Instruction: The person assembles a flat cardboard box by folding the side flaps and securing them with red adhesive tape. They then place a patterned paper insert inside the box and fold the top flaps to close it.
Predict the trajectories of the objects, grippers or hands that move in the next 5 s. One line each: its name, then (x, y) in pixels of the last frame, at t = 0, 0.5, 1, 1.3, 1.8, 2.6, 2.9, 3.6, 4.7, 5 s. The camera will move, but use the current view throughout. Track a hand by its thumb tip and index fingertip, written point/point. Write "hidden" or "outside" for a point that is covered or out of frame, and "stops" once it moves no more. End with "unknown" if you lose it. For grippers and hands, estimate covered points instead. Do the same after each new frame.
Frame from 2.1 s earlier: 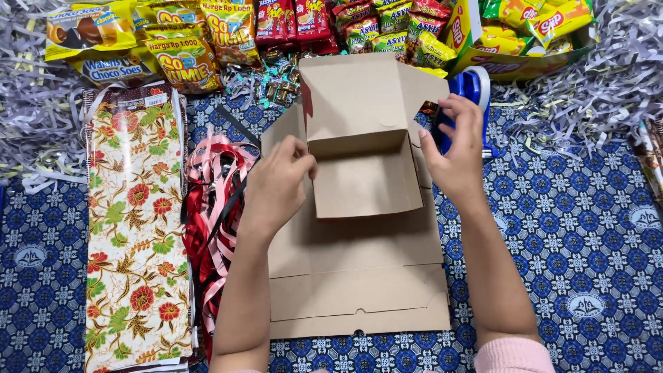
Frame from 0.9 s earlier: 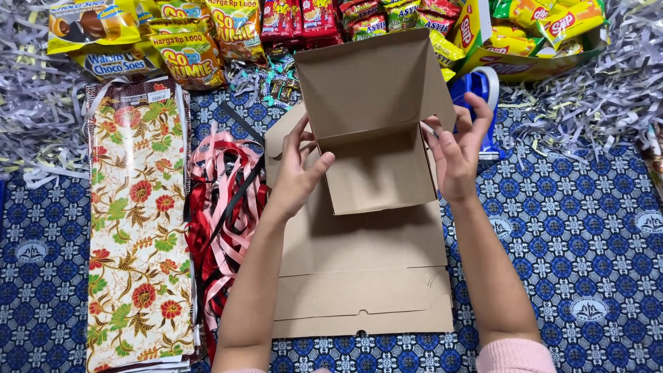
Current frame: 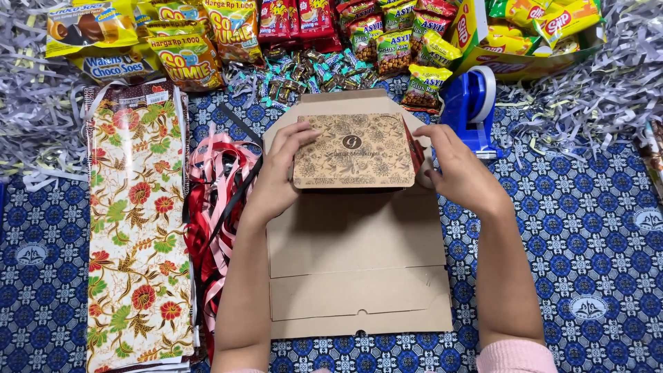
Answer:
left hand: (311, 178)/(323, 131) (289, 195)/(326, 153) (356, 202)/(353, 150) (360, 187)/(346, 145) (346, 182)/(336, 150) (338, 184)/(301, 120) (346, 178)/(319, 127) (354, 182)/(344, 169) (317, 162)/(317, 124) (319, 165)/(338, 159)
right hand: (434, 172)/(415, 132) (375, 199)/(360, 169) (371, 209)/(361, 173) (363, 175)/(359, 164) (372, 181)/(386, 136) (395, 155)/(395, 121) (402, 154)/(392, 123) (361, 179)/(370, 163) (399, 153)/(397, 119) (398, 152)/(392, 124)

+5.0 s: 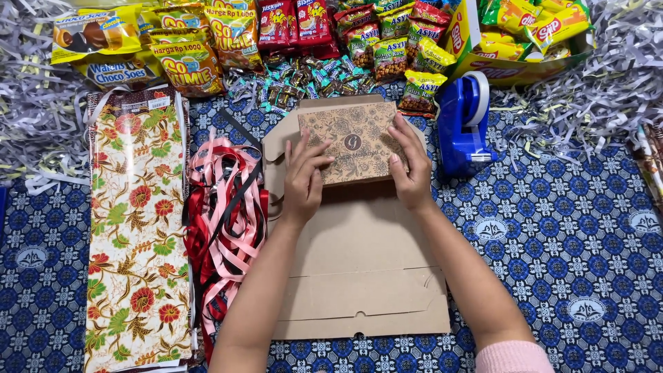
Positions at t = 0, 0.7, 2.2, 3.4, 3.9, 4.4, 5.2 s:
small brown cardboard box with floral-patterned lid: (351, 145) (351, 144) (351, 146) (351, 154) (354, 171) (358, 170) (359, 167)
left hand: (317, 168)/(336, 163) (348, 182)/(344, 172) (307, 160)/(295, 127) (285, 181)/(288, 123) (299, 179)/(301, 130) (314, 175)/(296, 136) (312, 168)/(315, 141)
right hand: (395, 156)/(388, 128) (362, 180)/(368, 165) (403, 157)/(402, 121) (371, 170)/(377, 149) (381, 119)/(383, 106) (396, 100)/(387, 82) (364, 158)/(354, 128)

